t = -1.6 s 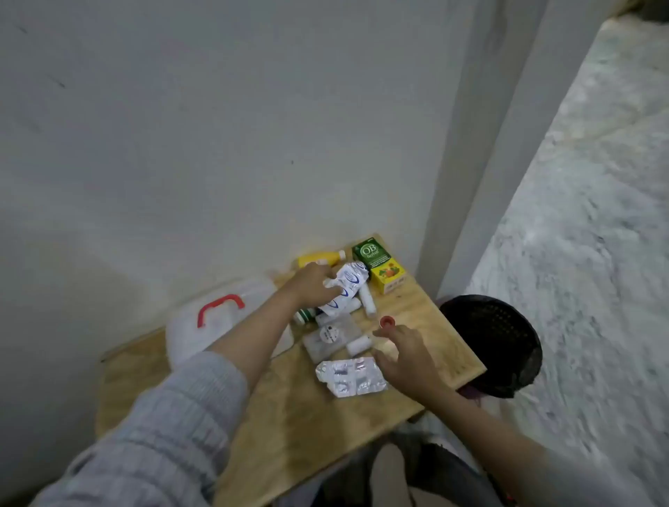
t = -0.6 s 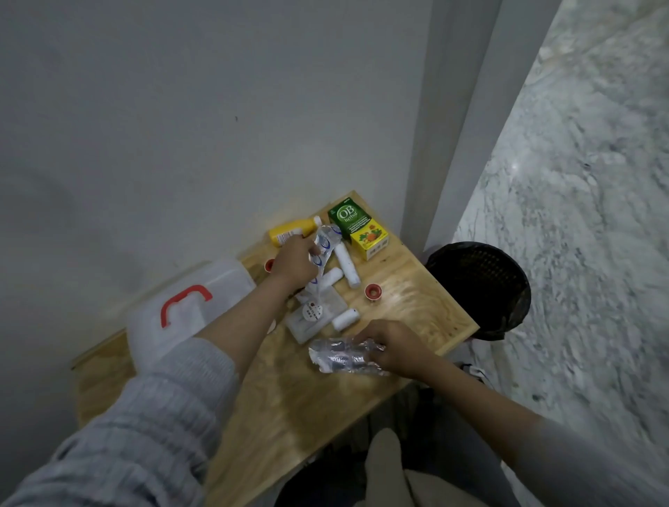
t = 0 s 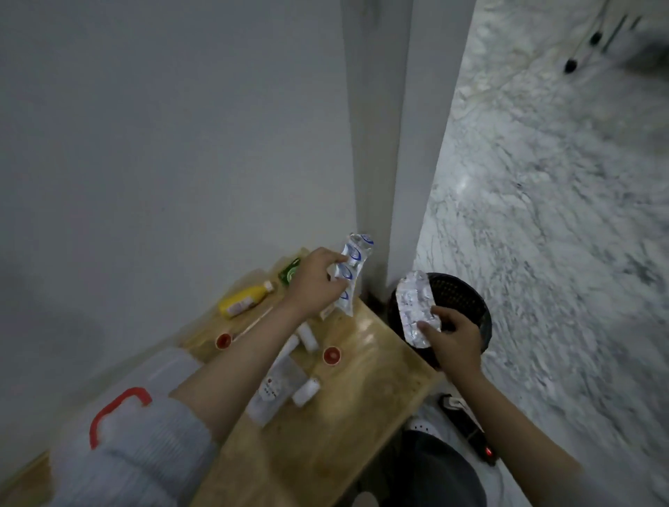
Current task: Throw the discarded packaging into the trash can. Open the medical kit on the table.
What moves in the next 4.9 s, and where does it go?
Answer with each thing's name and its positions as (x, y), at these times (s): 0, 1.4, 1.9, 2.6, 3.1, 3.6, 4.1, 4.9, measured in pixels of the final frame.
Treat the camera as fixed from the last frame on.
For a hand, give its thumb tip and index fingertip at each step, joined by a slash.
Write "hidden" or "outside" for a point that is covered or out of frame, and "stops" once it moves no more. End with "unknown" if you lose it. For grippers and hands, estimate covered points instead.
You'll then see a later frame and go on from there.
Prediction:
white medical kit with red handle: (123, 413) (123, 413) (123, 413) (157, 412) (158, 418) (160, 419) (158, 427) (157, 442)
left hand: (345, 279)/(347, 258) (405, 286)/(392, 262) (158, 432)/(137, 404) (144, 481)/(89, 472) (142, 482)/(86, 476) (142, 483)/(86, 479) (156, 471)/(86, 474) (143, 478)/outside
right hand: (420, 323)/(429, 311) (417, 293)/(426, 275) (209, 381)/(193, 362) (181, 457)/(157, 443) (181, 462)/(159, 439) (163, 449)/(162, 431) (165, 467)/(156, 443) (146, 441)/(133, 428)

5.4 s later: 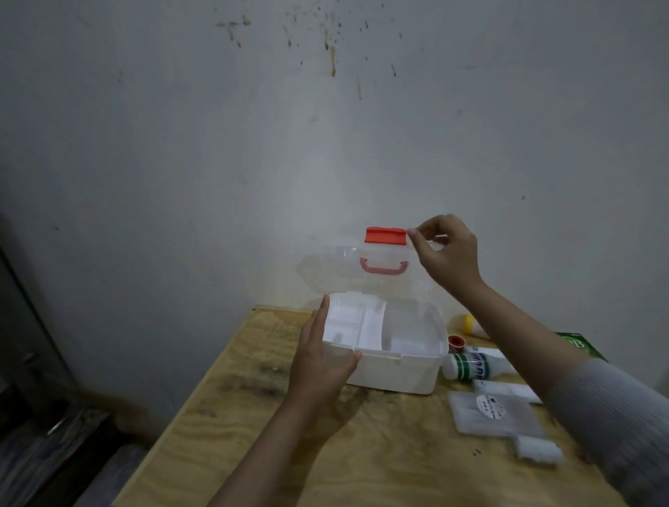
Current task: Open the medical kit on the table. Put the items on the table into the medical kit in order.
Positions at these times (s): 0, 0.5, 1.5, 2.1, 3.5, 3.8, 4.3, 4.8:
green and yellow medicine box: (578, 344) (580, 350) (585, 363) (472, 300) (388, 337) stops
flat clear plastic case: (494, 413) (494, 413) (494, 413) (494, 413) (494, 413) (494, 413) (494, 413) (494, 395)
left hand: (365, 350)/(325, 293) (363, 353)/(323, 302) (349, 338)/(319, 310) (353, 342)/(321, 311) (357, 342)/(339, 316) (356, 341)/(340, 315) stops
right hand: (412, 232)/(418, 237) (419, 248)/(421, 232) (579, 382)/(587, 360) (495, 302)/(496, 288) (381, 348)/(385, 332) (412, 322)/(407, 300) (530, 426)/(511, 399) (527, 415)/(513, 384)

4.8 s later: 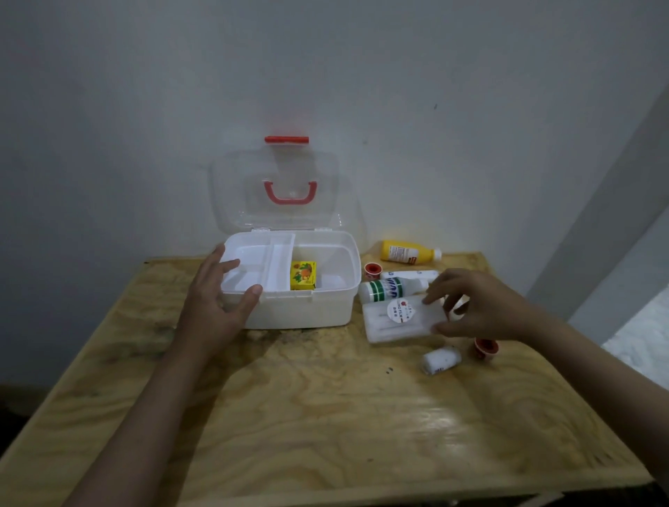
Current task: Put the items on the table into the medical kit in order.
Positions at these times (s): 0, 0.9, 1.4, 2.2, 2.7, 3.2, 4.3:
flat clear plastic case: (405, 318) (310, 259) (306, 264) hidden hidden hidden hidden
white bottle with green label: (391, 289) (391, 289) (391, 289) (391, 289) (393, 291) (393, 275) (298, 270)
right hand: (433, 331)/(422, 305) (315, 269)/(321, 249) (295, 273)/(297, 254) (440, 290)/(432, 276) (420, 290)/(412, 276) (417, 257)/(410, 248) (312, 269)/(306, 250)

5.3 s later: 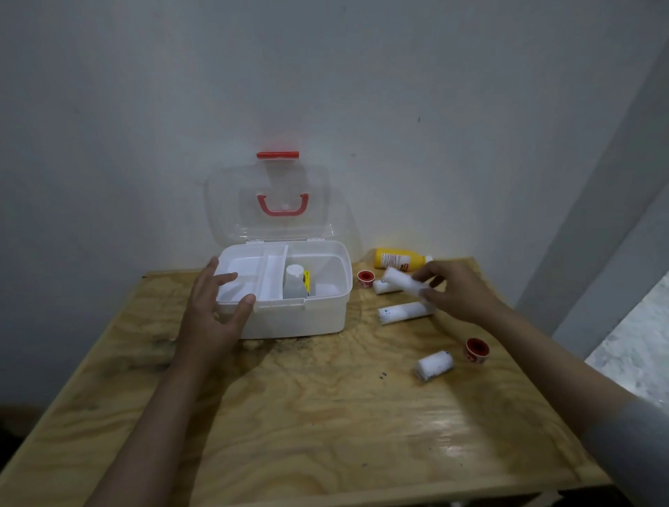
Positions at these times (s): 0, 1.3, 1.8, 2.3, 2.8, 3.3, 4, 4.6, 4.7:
long white bandage roll: (408, 282) (346, 235) (314, 270) (307, 264) stops
long white bandage roll: (406, 312) (367, 248) (336, 276) (333, 270) stops
long white bandage roll: (387, 286) (387, 286) (387, 286) (387, 286) (398, 283) (401, 274) (282, 240) (269, 275) (271, 273)
right hand: (423, 291)/(414, 281) (373, 253)/(363, 238) (337, 277)/(319, 271) (360, 248)/(353, 237) (419, 294)/(411, 279) (420, 282)/(421, 277) (311, 223)/(296, 222) (289, 245)/(264, 245) (296, 237)/(273, 234)

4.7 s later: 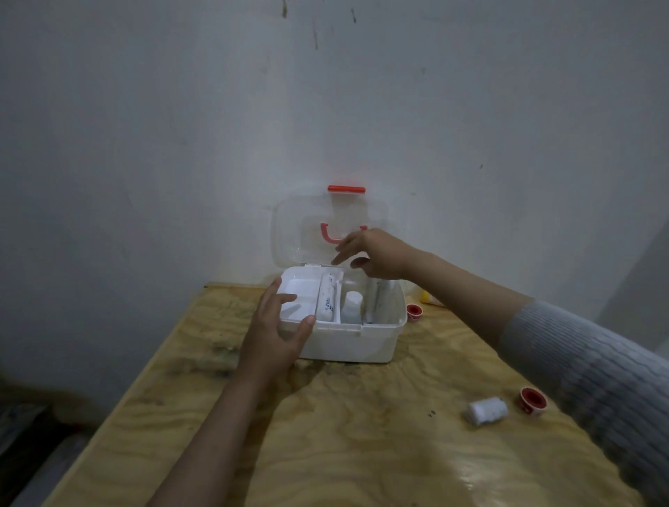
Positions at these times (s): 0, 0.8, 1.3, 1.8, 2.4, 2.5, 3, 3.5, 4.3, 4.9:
yellow bottle with white cap: (429, 298) (454, 298) (449, 298) (450, 260) (383, 305) stops
red and white tape roll: (531, 400) (531, 400) (531, 400) (531, 400) (531, 400) (531, 400) (531, 400) (520, 389) (421, 327) (426, 313)
red and white tape roll: (413, 312) (413, 312) (413, 312) (413, 312) (413, 312) (413, 312) (413, 312) (413, 312) (416, 312) (422, 298)
left hand: (317, 316)/(300, 283) (313, 315)/(304, 286) (313, 314)/(305, 285) (309, 315)/(297, 295) (311, 315)/(299, 295) (311, 315)/(299, 295) (310, 316)/(295, 294) (311, 314)/(283, 277) (310, 314)/(286, 281) (309, 315)/(295, 293)
right hand: (356, 265)/(334, 260) (477, 309)/(479, 298) (471, 310)/(475, 303) (475, 253)/(478, 246) (390, 290)/(385, 281) (387, 295)/(384, 287) (492, 361)/(481, 345) (511, 401)/(504, 379) (426, 323)/(416, 310) (426, 309)/(423, 304)

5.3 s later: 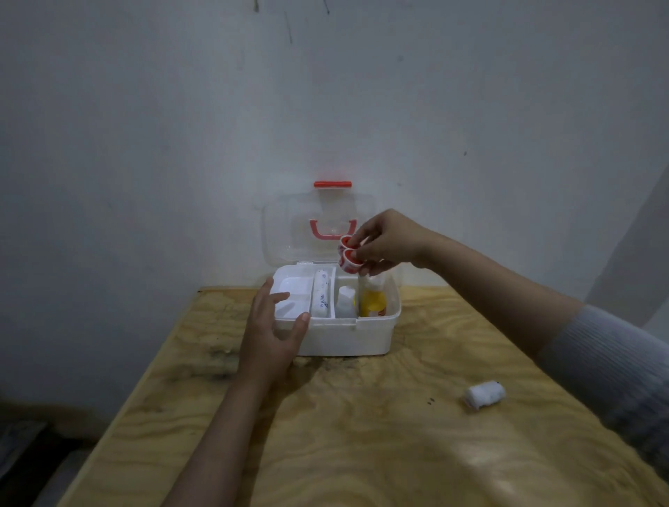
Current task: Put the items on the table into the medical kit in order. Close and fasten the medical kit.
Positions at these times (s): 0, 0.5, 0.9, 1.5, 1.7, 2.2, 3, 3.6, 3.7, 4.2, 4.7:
red and white tape roll: (352, 260) (287, 284) stops
red and white tape roll: (347, 245) (321, 264) (303, 277) stops
short white gauze roll: (485, 394) (485, 394) (485, 394) (485, 394) (483, 392) (412, 330) (287, 306) stops
left hand: (307, 313)/(291, 290) (306, 311)/(268, 275) (311, 311)/(272, 274) (304, 312)/(270, 276) (302, 313)/(270, 277) (305, 314)/(273, 277) (309, 315)/(271, 277) (309, 317)/(272, 276) (309, 316)/(272, 276) (309, 314)/(249, 261) (302, 310)/(295, 285)
right hand: (354, 257)/(351, 251) (285, 279)/(297, 277) (300, 271)/(310, 274) (464, 367)/(457, 351) (485, 400)/(474, 380) (414, 343)/(410, 327) (303, 291)/(288, 287) (352, 206)/(370, 177) (349, 203)/(367, 183) (347, 283)/(356, 250) (344, 314)/(349, 282)

